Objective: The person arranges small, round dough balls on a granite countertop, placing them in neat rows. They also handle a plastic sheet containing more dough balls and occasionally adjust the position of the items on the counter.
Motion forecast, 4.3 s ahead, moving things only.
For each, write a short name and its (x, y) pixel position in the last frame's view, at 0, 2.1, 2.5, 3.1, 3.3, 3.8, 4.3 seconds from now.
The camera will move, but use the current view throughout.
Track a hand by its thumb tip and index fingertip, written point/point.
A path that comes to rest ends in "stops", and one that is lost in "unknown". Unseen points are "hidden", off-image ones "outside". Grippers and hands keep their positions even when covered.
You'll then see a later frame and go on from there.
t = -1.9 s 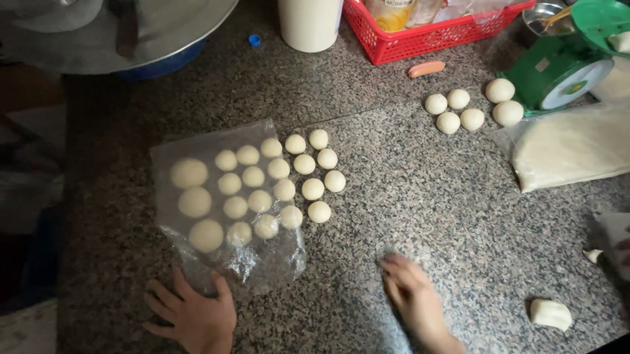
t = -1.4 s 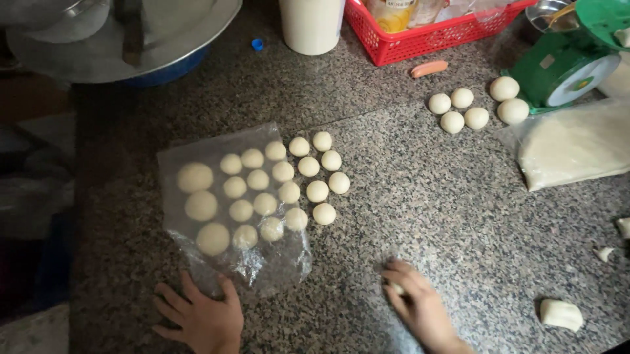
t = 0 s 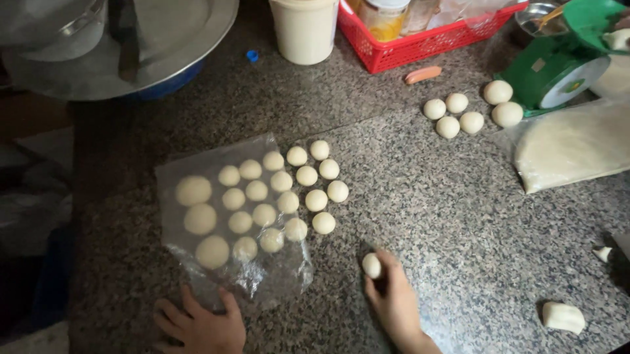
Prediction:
small dough ball: (372, 265) (345, 216) stops
small dough ball: (563, 317) hidden (462, 278) (437, 298) (429, 305) (425, 286) (421, 270)
right hand: (365, 280)/(376, 253) (452, 255)/(460, 234) (443, 272)/(450, 253) (405, 253)/(411, 235) (417, 304)/(420, 284) (412, 285)/(415, 263) (407, 272)/(414, 248)

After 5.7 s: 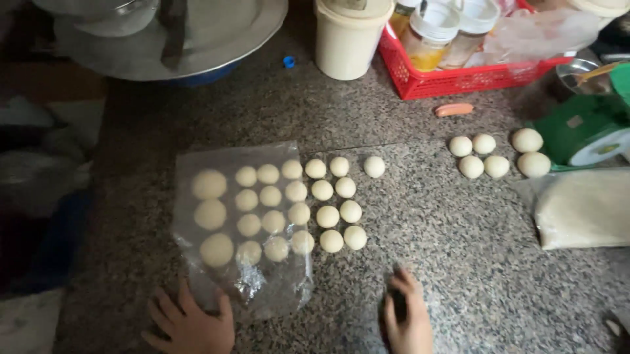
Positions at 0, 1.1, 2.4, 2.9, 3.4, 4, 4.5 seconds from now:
small dough ball: hidden outside hidden hidden hidden (398, 280) (455, 117)
right hand: (389, 296)/(392, 279) outside/(463, 351) (404, 283)/(409, 268) (393, 279)/(397, 262) (393, 280)/(395, 260) (385, 291)/(413, 265) (455, 136)/(457, 129)

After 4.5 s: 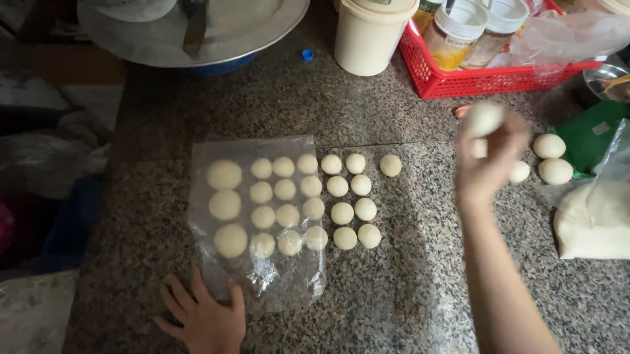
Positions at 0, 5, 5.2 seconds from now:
small dough ball: (483, 119) (411, 165) (411, 165)

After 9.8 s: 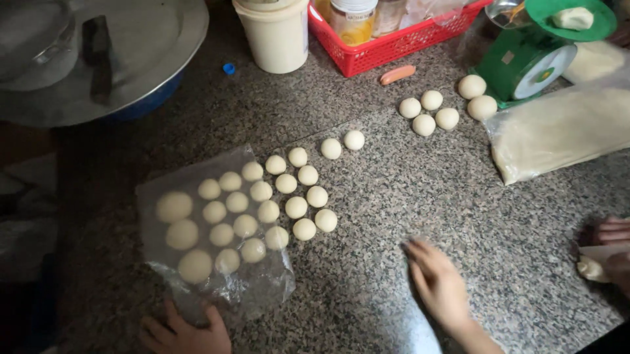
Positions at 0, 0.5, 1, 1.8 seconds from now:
left hand: (201, 302)/(167, 302) (215, 298)/(174, 303) stops
right hand: (413, 264)/(407, 244) (421, 266)/(413, 255) (416, 277)/(410, 268) (403, 227)/(408, 212)

